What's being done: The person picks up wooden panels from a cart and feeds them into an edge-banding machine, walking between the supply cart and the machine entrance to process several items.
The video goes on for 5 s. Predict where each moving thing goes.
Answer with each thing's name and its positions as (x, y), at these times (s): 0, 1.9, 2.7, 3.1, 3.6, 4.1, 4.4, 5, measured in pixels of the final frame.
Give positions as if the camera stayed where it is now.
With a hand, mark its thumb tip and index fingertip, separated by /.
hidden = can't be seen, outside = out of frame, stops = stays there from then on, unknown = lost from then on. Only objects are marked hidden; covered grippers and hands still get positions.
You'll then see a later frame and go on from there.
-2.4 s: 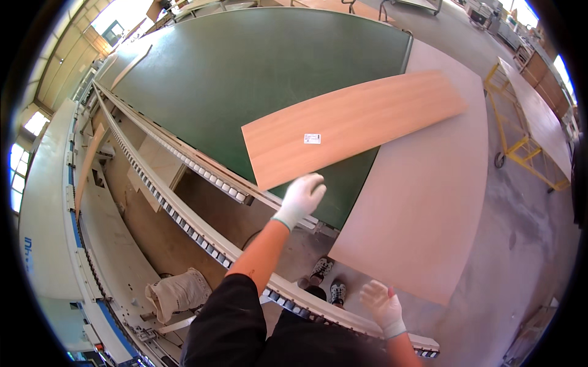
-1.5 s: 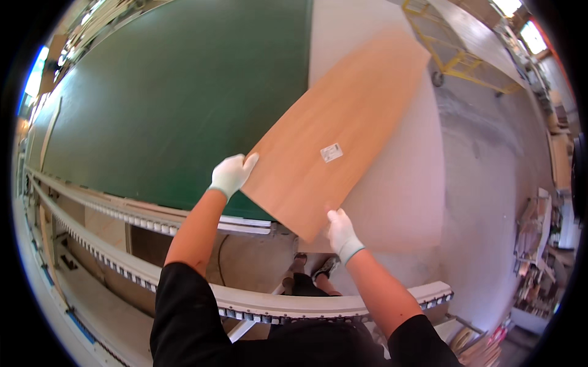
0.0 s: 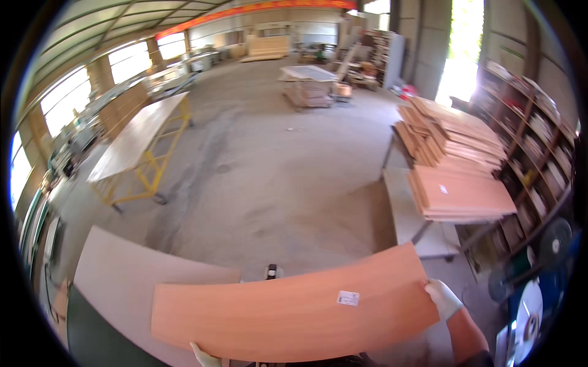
long wooden panel with white label: (294, 314) outside outside outside hidden hidden hidden hidden
left hand: (191, 338)/(201, 328) (465, 348)/(453, 355) (482, 343)/(475, 349) (483, 356)/(476, 360) outside outside (415, 340)/(415, 338) outside
right hand: (422, 279)/(417, 285) outside outside outside unknown

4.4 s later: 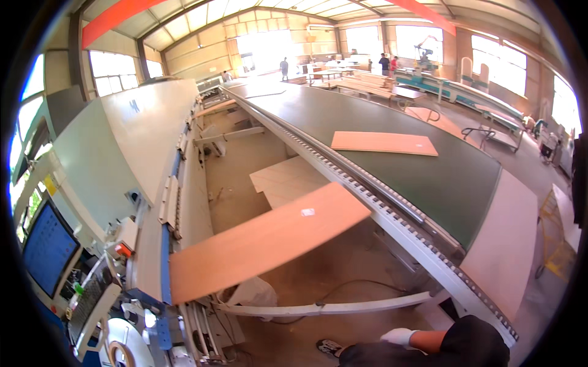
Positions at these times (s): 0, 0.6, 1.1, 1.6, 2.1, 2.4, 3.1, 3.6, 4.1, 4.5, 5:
wide grooved wooden panel with label near one end: (386, 142) (386, 142) (386, 142) (386, 142) (386, 142) (386, 142) (386, 142) (482, 226) (495, 245) (503, 252) (504, 269)
left hand: outside (312, 364)/(312, 364) (395, 290)/(388, 283) (439, 274)/(433, 275) (439, 275)/(433, 277) (439, 276)/(434, 277) (439, 277)/(436, 274) (440, 276)/(436, 273) (441, 274)/(435, 272) (465, 244)/(457, 241) (475, 279)/(469, 287)
right hand: (386, 338)/(384, 338) (448, 275)/(454, 270) (435, 285)/(440, 281) (431, 291)/(433, 288) (441, 284)/(436, 281) (472, 268)/(469, 265) (471, 269)/(467, 267) (466, 257)/(462, 257) (477, 270)/(473, 273) (495, 297)/(488, 299) (514, 322)/(508, 315)

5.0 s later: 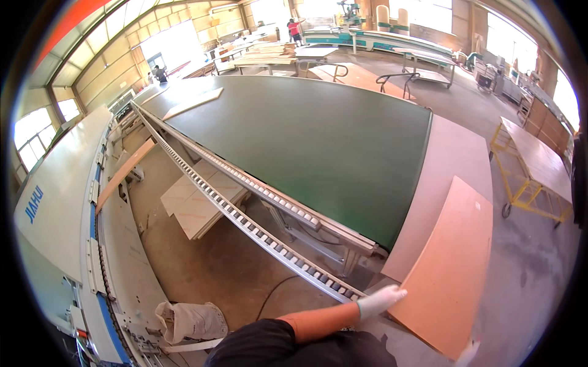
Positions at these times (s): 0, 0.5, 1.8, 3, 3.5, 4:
wide grooved wooden panel with label near one end: (450, 266) (427, 318) (463, 326) hidden outside outside
left hand: (406, 289)/(404, 294) outside (424, 250)/(427, 252) unknown
right hand: (474, 328)/(465, 320) outside outside outside (296, 327)/(291, 329) (346, 293)/(340, 296)

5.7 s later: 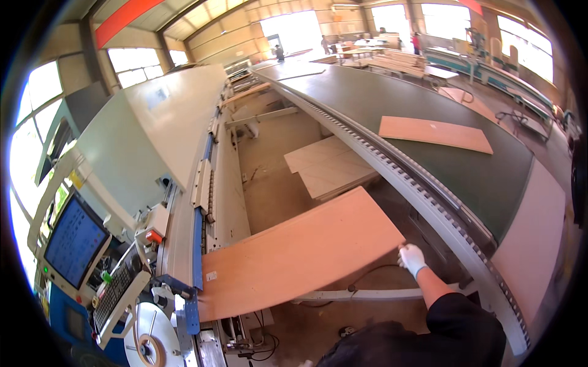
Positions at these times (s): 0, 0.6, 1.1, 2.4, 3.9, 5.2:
wide grooved wooden panel with label near one end: (303, 257) (289, 216) (289, 216) (289, 216) (289, 216) hidden
wide grooved wooden panel with label near long edge: (436, 134) (436, 134) (436, 134) (436, 134) (540, 231) (521, 312)
left hand: (310, 363)/(308, 363) outside outside (477, 257)/(470, 262) (480, 260)/(475, 262) (464, 356)/(450, 358)
right hand: (400, 247)/(400, 251) (437, 303)/(437, 303) (494, 277)/(500, 271) (484, 288)/(478, 289) (507, 284)/(506, 282) outside

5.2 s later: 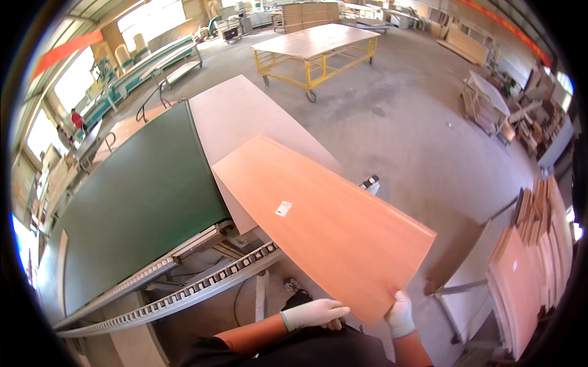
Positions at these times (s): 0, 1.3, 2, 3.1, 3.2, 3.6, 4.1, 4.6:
wide grooved wooden panel with label near long edge: (322, 225) (399, 275) outside outside outside outside outside outside
left hand: (346, 307)/(344, 316) (291, 123)/(285, 121) (523, 285)/(519, 279) outside outside outside outside outside
right hand: (391, 285)/(386, 274) (409, 346)/(398, 348) outside (273, 267)/(278, 267) (271, 267)/(275, 268) (230, 270)/(233, 269) (207, 283)/(210, 277) (183, 304)/(189, 293)

